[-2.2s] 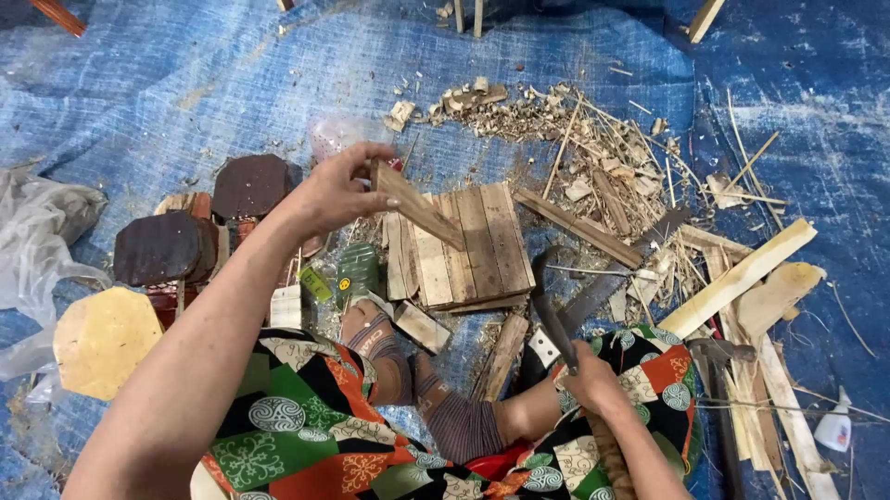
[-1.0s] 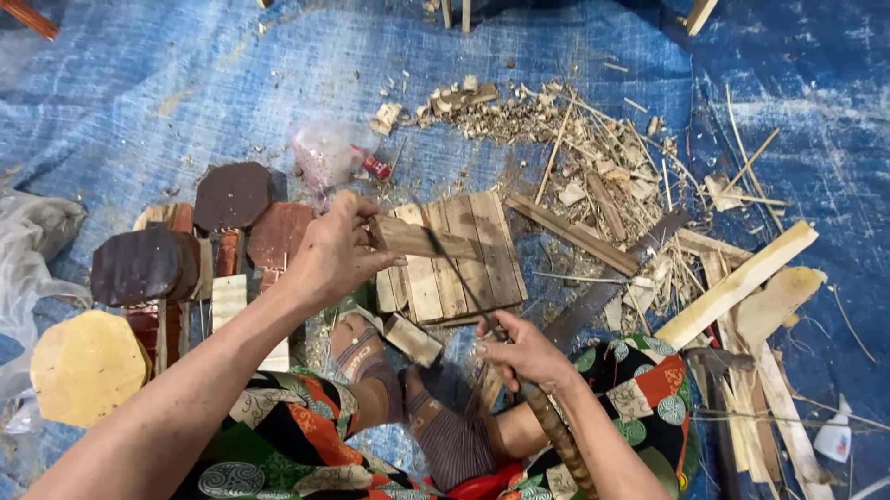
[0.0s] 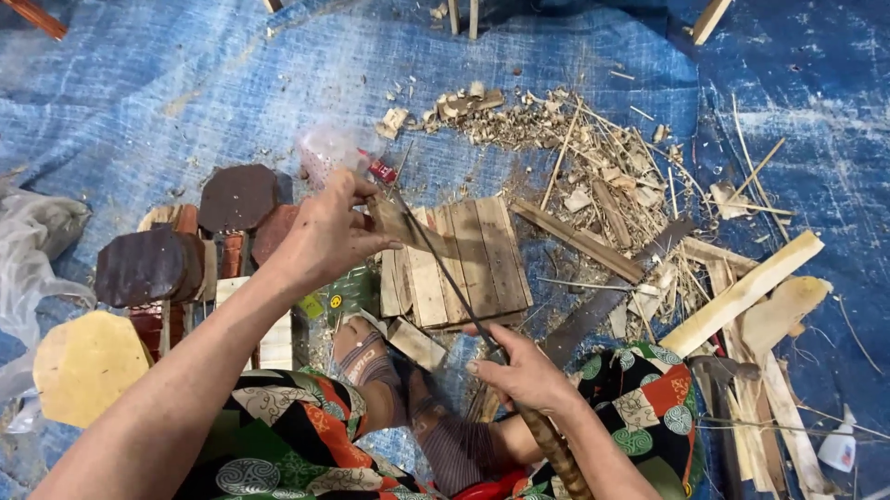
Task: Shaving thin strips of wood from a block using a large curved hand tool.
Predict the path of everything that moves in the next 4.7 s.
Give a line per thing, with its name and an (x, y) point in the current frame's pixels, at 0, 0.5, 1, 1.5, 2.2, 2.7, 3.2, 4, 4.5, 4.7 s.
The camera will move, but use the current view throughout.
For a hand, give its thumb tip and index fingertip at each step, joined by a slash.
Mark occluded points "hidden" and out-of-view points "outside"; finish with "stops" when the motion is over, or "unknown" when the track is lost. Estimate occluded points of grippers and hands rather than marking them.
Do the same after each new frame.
curved billhook knife with wooden handle: (494, 349) (486, 342) (500, 336) (496, 340) (501, 340) (506, 344) (509, 341) (515, 340) (510, 351) (494, 355)
left hand: (392, 247)/(366, 197) (389, 249)/(365, 202) (380, 238)/(360, 190) (390, 241)/(370, 194) (392, 233)/(373, 187) (399, 238)/(380, 188) (378, 221)/(387, 183) (400, 213)/(419, 229) (375, 226)/(403, 210) (407, 240)/(399, 210)
right hand: (470, 370)/(463, 324) (464, 365)/(456, 325) (475, 346)/(486, 316) (471, 359)/(469, 320) (478, 353)/(475, 325) (483, 361)/(480, 327) (491, 365)/(487, 348) (500, 358)/(495, 345) (496, 370)/(490, 353) (477, 379)/(473, 357)

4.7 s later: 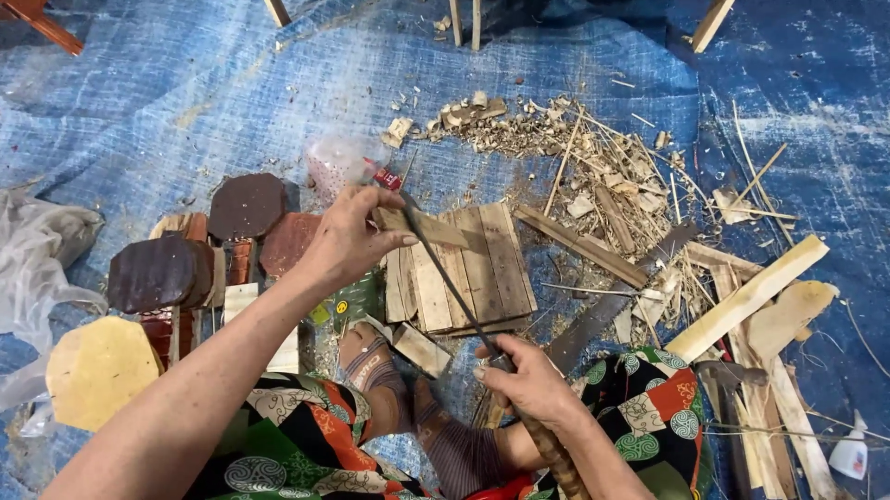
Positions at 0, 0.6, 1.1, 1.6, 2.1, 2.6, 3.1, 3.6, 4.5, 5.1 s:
short flat wooden workpiece: (431, 229) (427, 225) (414, 223) (416, 228) (419, 221) (425, 226) (421, 225) (406, 219) (423, 208) (421, 212)
curved billhook knife with wooden handle: (495, 354) (490, 341) (509, 344) (505, 338) (487, 340) (493, 340) (490, 347) (510, 339) (595, 299) (593, 325)
narrow scrap wood slat: (491, 408) (491, 408) (491, 408) (491, 408) (491, 408) (491, 408) (491, 408) (491, 408) (491, 408) (503, 348)
left hand: (407, 240)/(400, 211) (409, 235)/(372, 190) (393, 236)/(383, 193) (394, 243)/(373, 197) (385, 231)/(364, 187) (389, 238)/(371, 198) (386, 233)/(364, 201) (394, 231)/(370, 189) (395, 210)/(375, 164) (406, 215)/(379, 172)
right hand: (478, 378)/(474, 357) (471, 362)/(469, 341) (492, 361)/(489, 322) (486, 362)/(486, 347) (471, 372)/(471, 356) (470, 369)/(474, 352) (472, 380)/(475, 371) (491, 360)/(499, 354) (593, 329)/(595, 302) (496, 371)/(519, 354)

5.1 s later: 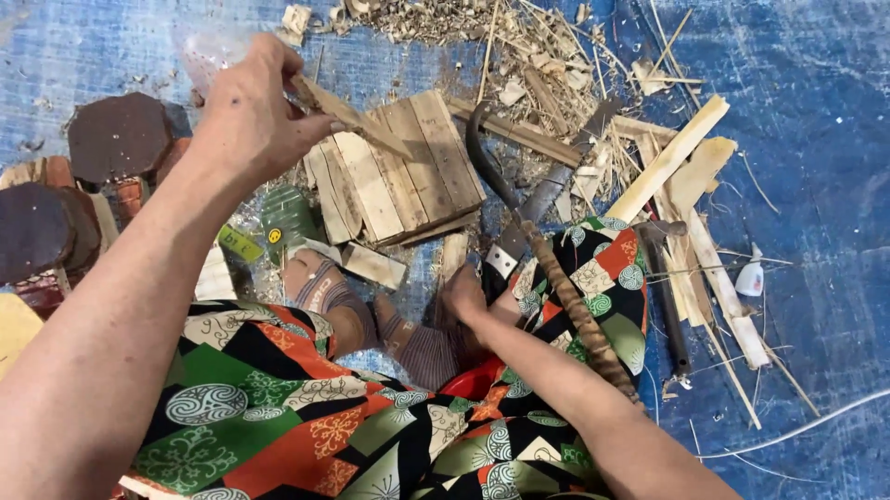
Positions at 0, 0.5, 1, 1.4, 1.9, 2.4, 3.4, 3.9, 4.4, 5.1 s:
short flat wooden workpiece: (350, 117) (369, 118) (375, 114) (386, 116) (383, 110) (363, 108) (363, 129) (359, 130) (356, 122) (348, 129)
curved billhook knife with wooden handle: (528, 229) (528, 229) (528, 229) (528, 229) (528, 229) (510, 198) (458, 233) (440, 245) (438, 246) (452, 238)
hand saw with black handle: (544, 194) (554, 198) (548, 180) (552, 178) (557, 152) (554, 133) stops
narrow scrap wood slat: (453, 264) (416, 281) stops
left hand: (333, 122)/(291, 70) (349, 122)/(311, 64) (354, 124)/(326, 62) (363, 125)/(335, 68) (353, 121)/(336, 63) (332, 118)/(315, 55) (326, 146)/(295, 95) (331, 136)/(301, 79) (313, 128)/(288, 74) (311, 124)/(303, 110)
right hand: (446, 291)/(465, 271) (497, 269)/(500, 246) (494, 261)/(495, 231) (516, 244)/(519, 222) (515, 216)/(512, 207) (489, 217)/(498, 194) (439, 240)/(442, 242) (422, 266)/(427, 261) (419, 265)/(426, 259) (433, 260)/(441, 255)

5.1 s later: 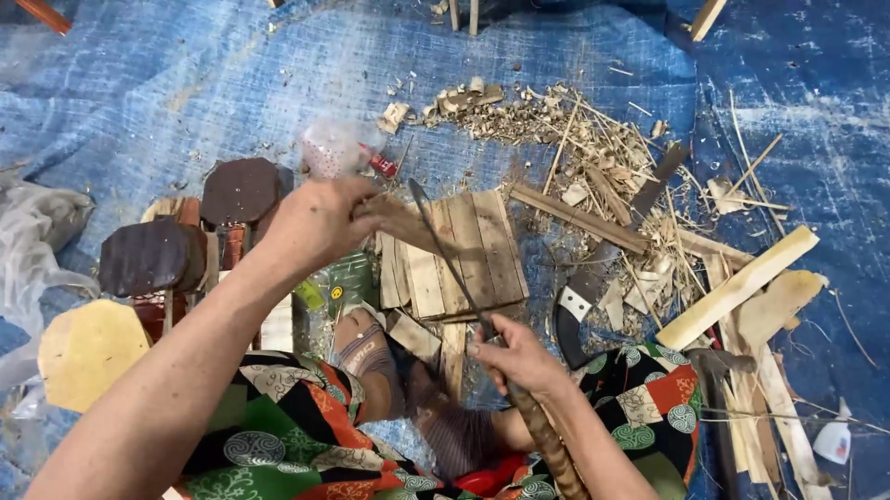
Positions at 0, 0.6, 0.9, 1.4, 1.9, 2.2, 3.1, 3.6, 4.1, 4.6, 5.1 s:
short flat wooden workpiece: (410, 226) (408, 219) (415, 219) (412, 221) (413, 226) (418, 230) (421, 228) (445, 230) (456, 233) stops
curved billhook knife with wooden handle: (491, 332) (498, 336) (571, 324) (488, 337) (495, 336) (497, 348) (520, 353) (524, 314) (511, 319) stops
left hand: (380, 220)/(376, 207) (392, 214)/(377, 207) (390, 213)/(380, 202) (386, 209)/(383, 217) (394, 216)/(378, 212) (400, 219)/(390, 216) (408, 221)/(395, 221) (445, 244)/(439, 232) (451, 253)/(450, 245) stops
right hand: (468, 351)/(477, 346) (479, 352)/(486, 342) (558, 330)/(564, 322) (474, 368)/(482, 362) (475, 354)/(480, 350) (475, 374)/(483, 365) (503, 393)/(507, 385) (505, 270)/(481, 231) (494, 264)/(476, 232) (488, 271)/(474, 235) (489, 270)/(477, 233)

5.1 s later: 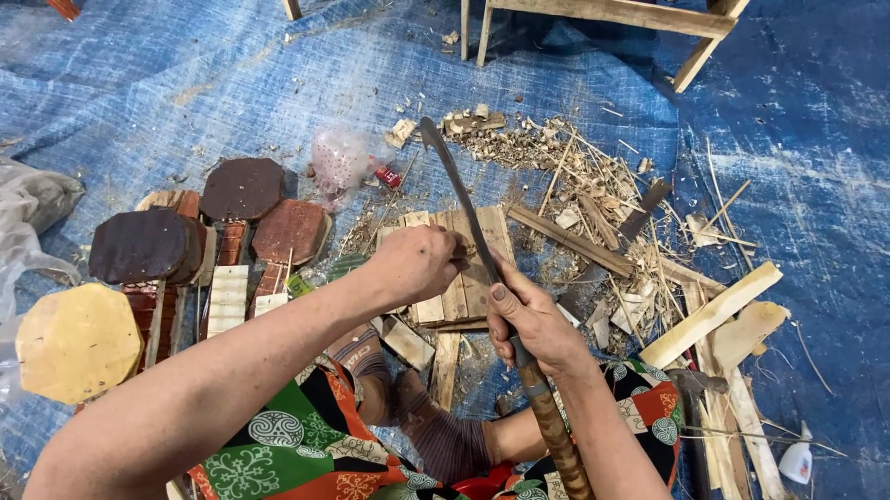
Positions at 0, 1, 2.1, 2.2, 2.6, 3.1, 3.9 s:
short flat wooden workpiece: (463, 251) (464, 250) (436, 334) (429, 338) (437, 339) (438, 335) (429, 342)
curved billhook knife with wooden handle: (513, 333) (513, 333) (486, 382) (482, 398) stops
left hand: (456, 267)/(451, 262) (450, 271)/(442, 267) (427, 349)/(422, 344) (419, 358)/(411, 348) (427, 348)/(426, 338) (431, 350)/(425, 344) (429, 363)/(418, 351)
right hand: (496, 284)/(484, 250) (492, 284)/(483, 243) (479, 356)/(453, 326) (462, 350)/(439, 329) (461, 345)/(446, 327) (465, 346)/(453, 329) (461, 352)/(450, 335)

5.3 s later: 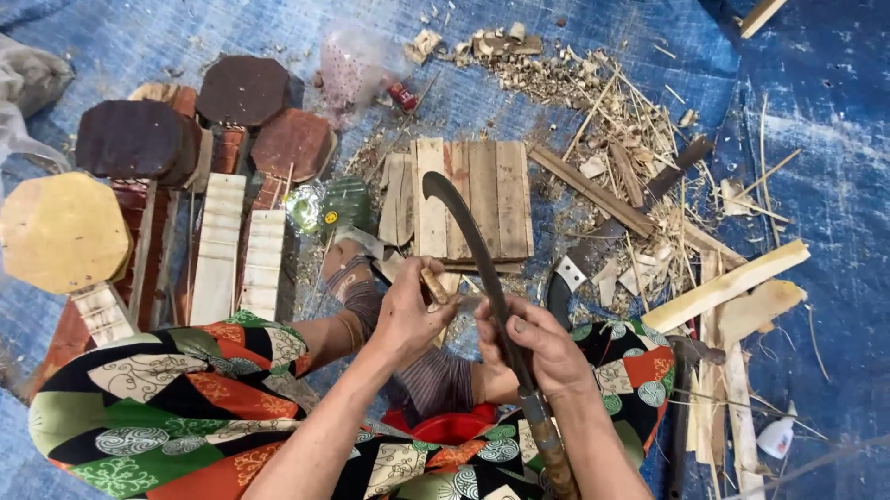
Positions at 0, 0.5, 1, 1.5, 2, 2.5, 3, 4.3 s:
short flat wooden workpiece: (435, 286) (452, 293) (466, 300) (497, 295) (497, 291) stops
curved billhook knife with wooden handle: (517, 358) (503, 361) (522, 378) (545, 373) (537, 373) stops
left hand: (452, 296)/(436, 267) (461, 311)/(454, 273) (474, 325)/(473, 275) (504, 316)/(501, 268) (504, 317)/(495, 260) (502, 313)/(492, 252) (501, 312)/(494, 249) (498, 314)/(491, 262)
right hand: (508, 315)/(480, 304) (466, 347)/(470, 289) (494, 364)/(480, 303) (570, 298)/(539, 362) (529, 308)/(508, 285) (527, 310)/(507, 287) (528, 312)/(506, 288) (528, 313)/(500, 295)

